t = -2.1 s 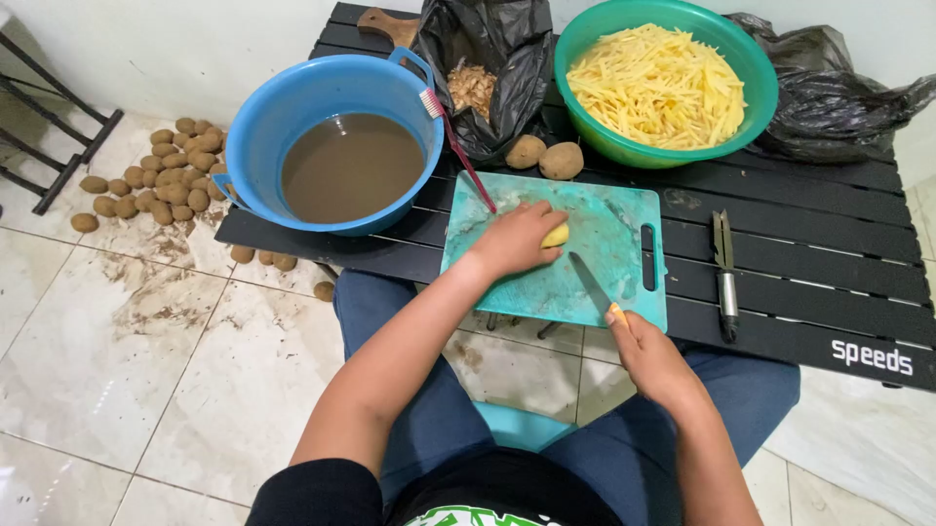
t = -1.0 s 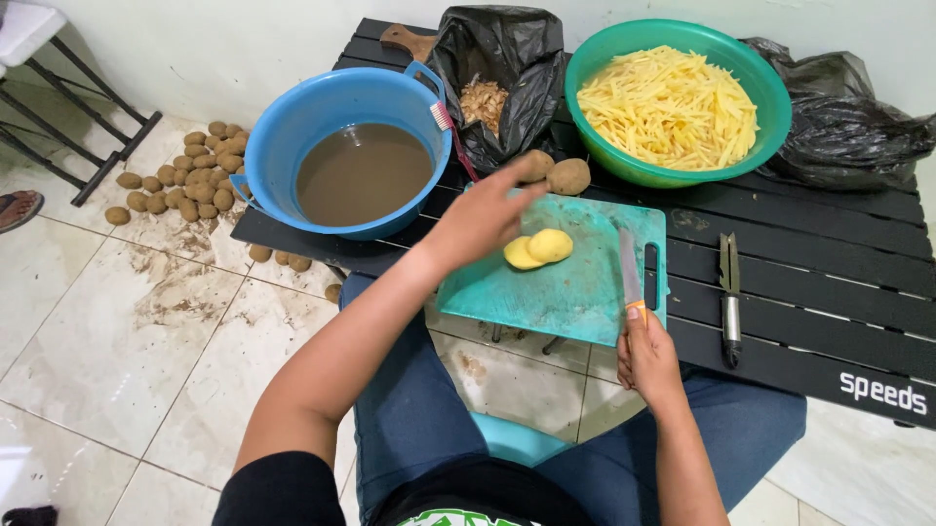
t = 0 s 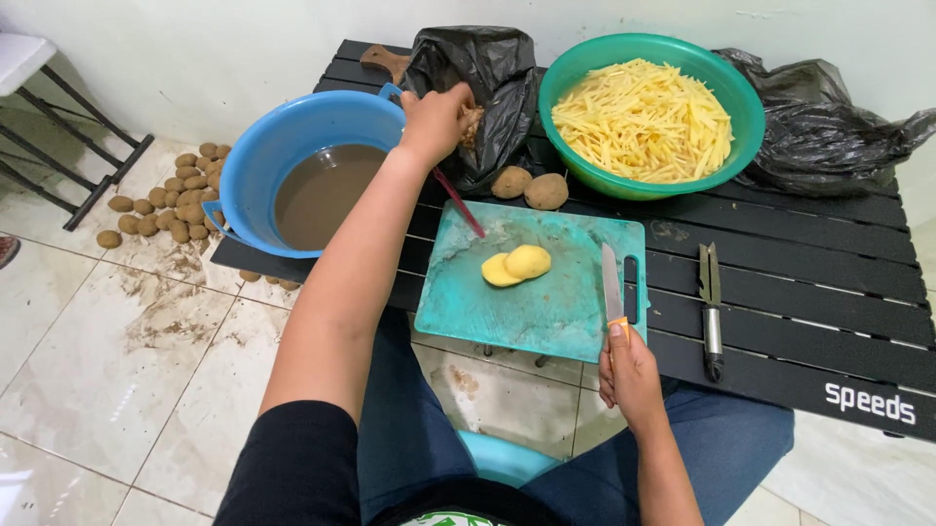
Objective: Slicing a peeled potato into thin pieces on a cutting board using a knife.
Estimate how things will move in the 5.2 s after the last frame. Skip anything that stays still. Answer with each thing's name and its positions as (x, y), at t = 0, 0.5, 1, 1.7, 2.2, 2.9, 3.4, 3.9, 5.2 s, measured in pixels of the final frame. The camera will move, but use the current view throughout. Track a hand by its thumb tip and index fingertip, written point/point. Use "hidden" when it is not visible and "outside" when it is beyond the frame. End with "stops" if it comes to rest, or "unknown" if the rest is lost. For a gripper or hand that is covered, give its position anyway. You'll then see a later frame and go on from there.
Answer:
knife with orange handle: (616, 310) (616, 311) (616, 308) (614, 311) (616, 311) (622, 312) (631, 320) (594, 331) (587, 298)
peeled potato half: (528, 262) (528, 262) (528, 262) (528, 262) (538, 263) (572, 289) (565, 278) (562, 282) (562, 286)
peeled potato half: (499, 270) (499, 270) (499, 270) (499, 270) (499, 270) (499, 270) (510, 260) (485, 254) (485, 254)
left hand: (465, 113)/(467, 113) (459, 125)/(464, 128) (456, 112)/(462, 118) (505, 149)/(515, 146) (542, 285)/(547, 252) (564, 306)/(589, 273) (522, 294)/(530, 256) (567, 305)/(564, 262) (568, 309)/(559, 265)
right hand: (614, 328)/(610, 356) (614, 327)/(610, 357) (616, 326)/(611, 356) (614, 328)/(611, 358) (619, 327)/(603, 351) (630, 323)/(607, 342) (639, 339)/(625, 347) (599, 353)/(593, 351) (595, 316)/(589, 305)

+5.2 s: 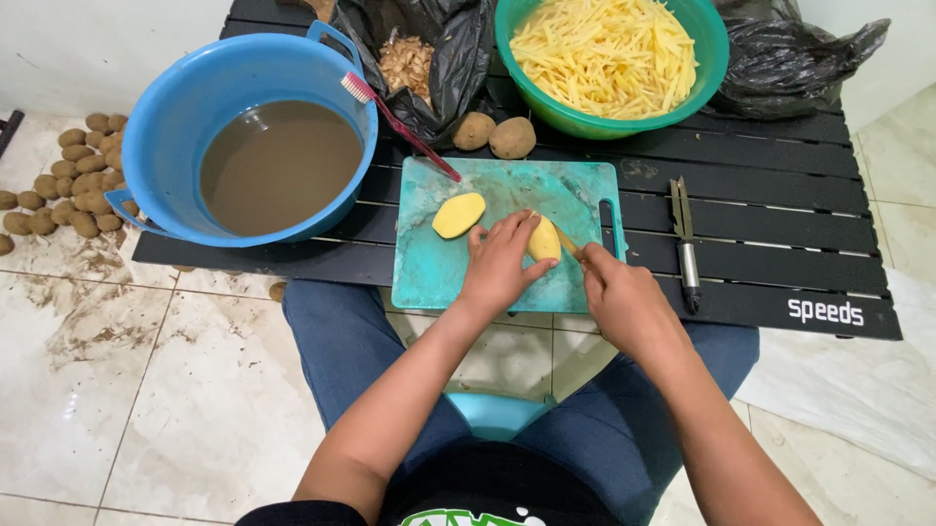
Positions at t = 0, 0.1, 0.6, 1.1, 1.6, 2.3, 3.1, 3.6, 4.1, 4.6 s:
knife with orange handle: (576, 253) (579, 260) (622, 282) (566, 223) (568, 236) (568, 237) (572, 250) (568, 258) (565, 260) (599, 314)
right hand: (587, 270)/(578, 259) (597, 281)/(585, 262) (634, 303)/(623, 284) (579, 227)/(567, 219) (581, 245)/(568, 240) (582, 247)/(567, 232) (573, 269)/(578, 263) (572, 277)/(576, 287) (567, 281)/(574, 288) (605, 339)/(617, 345)

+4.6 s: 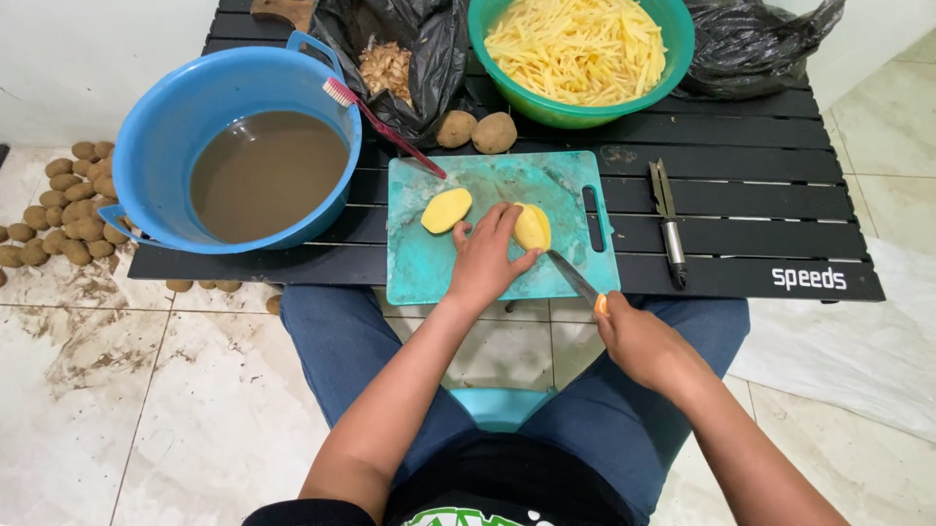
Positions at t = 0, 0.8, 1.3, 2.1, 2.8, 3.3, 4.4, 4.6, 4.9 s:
knife with orange handle: (589, 294) (561, 232) (560, 227) (552, 235) (557, 245) (595, 279) (563, 245) (553, 242) (553, 244)
right hand: (597, 317)/(609, 323) (564, 248)/(571, 255) (567, 245)/(568, 245) (554, 249)/(566, 265) (559, 260)/(568, 277) (601, 296)/(609, 314) (567, 261)/(571, 271) (557, 262)/(565, 270) (554, 263)/(561, 273)

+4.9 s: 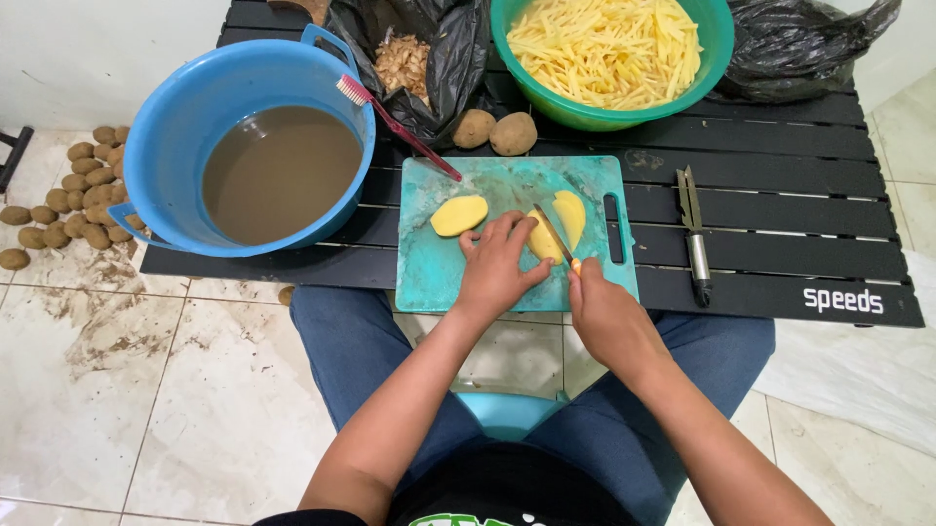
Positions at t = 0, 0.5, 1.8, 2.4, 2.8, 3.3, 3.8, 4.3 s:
knife with orange handle: (570, 257) (556, 242) (565, 257) (593, 306) (604, 265) (571, 260) stops
right hand: (572, 278)/(578, 287) (552, 256)/(566, 268) (561, 271)/(572, 278) (595, 325)/(604, 335) (602, 287)/(604, 300) (570, 281)/(579, 284) stops

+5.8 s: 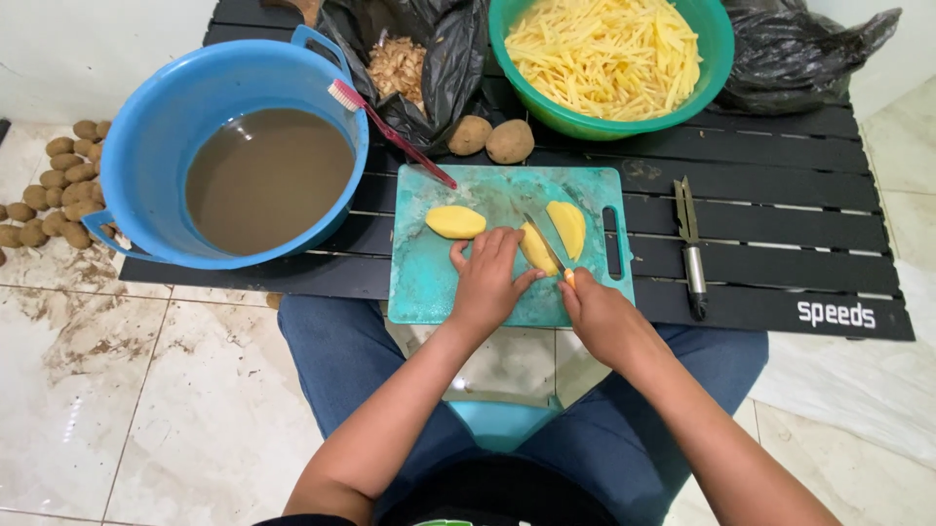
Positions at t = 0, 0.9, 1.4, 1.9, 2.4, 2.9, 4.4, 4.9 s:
knife with orange handle: (563, 269) (606, 328) (599, 304) (563, 271) stops
left hand: (541, 274)/(520, 237) (544, 280)/(520, 236) (541, 278)/(524, 236) (537, 275)/(523, 241) (538, 272)/(525, 241) (538, 273)/(521, 233) (631, 229)/(640, 181) (631, 227)/(638, 183)
right hand: (562, 287)/(572, 287) (611, 354)/(617, 362) (600, 325)/(610, 340) (563, 291)/(573, 297) (562, 294)/(572, 298) (558, 289)/(568, 292) stops

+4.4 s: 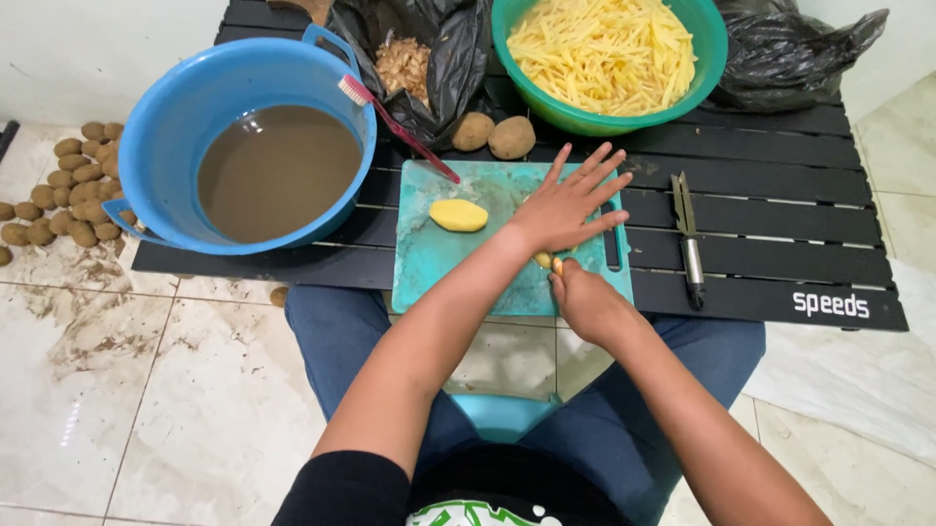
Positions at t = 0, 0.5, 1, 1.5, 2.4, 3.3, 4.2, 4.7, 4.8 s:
knife with orange handle: (556, 260) (556, 263) (563, 265) (560, 272) (582, 308) (601, 301) stops
peeled potato half: (540, 253) (540, 255) (543, 257) (542, 259) (552, 275) (542, 269) (533, 271) stops
turquoise cutting board: (512, 237) (512, 237) (512, 237) (512, 237) (512, 237) (512, 237) (518, 267) stops
left hand: (628, 219)/(636, 173) (628, 217)/(635, 176) (630, 223)/(631, 180) (628, 223)/(626, 183) (642, 238)/(644, 199) (539, 275)/(547, 251) (447, 200)/(450, 165) (419, 214)/(417, 185) (416, 216)/(414, 187)
right hand: (553, 277)/(563, 281) (554, 279)/(563, 284) (562, 285)/(569, 291) (558, 285)/(566, 296) (583, 327)/(589, 336) (608, 320)/(614, 343) (604, 315)/(599, 339) stops

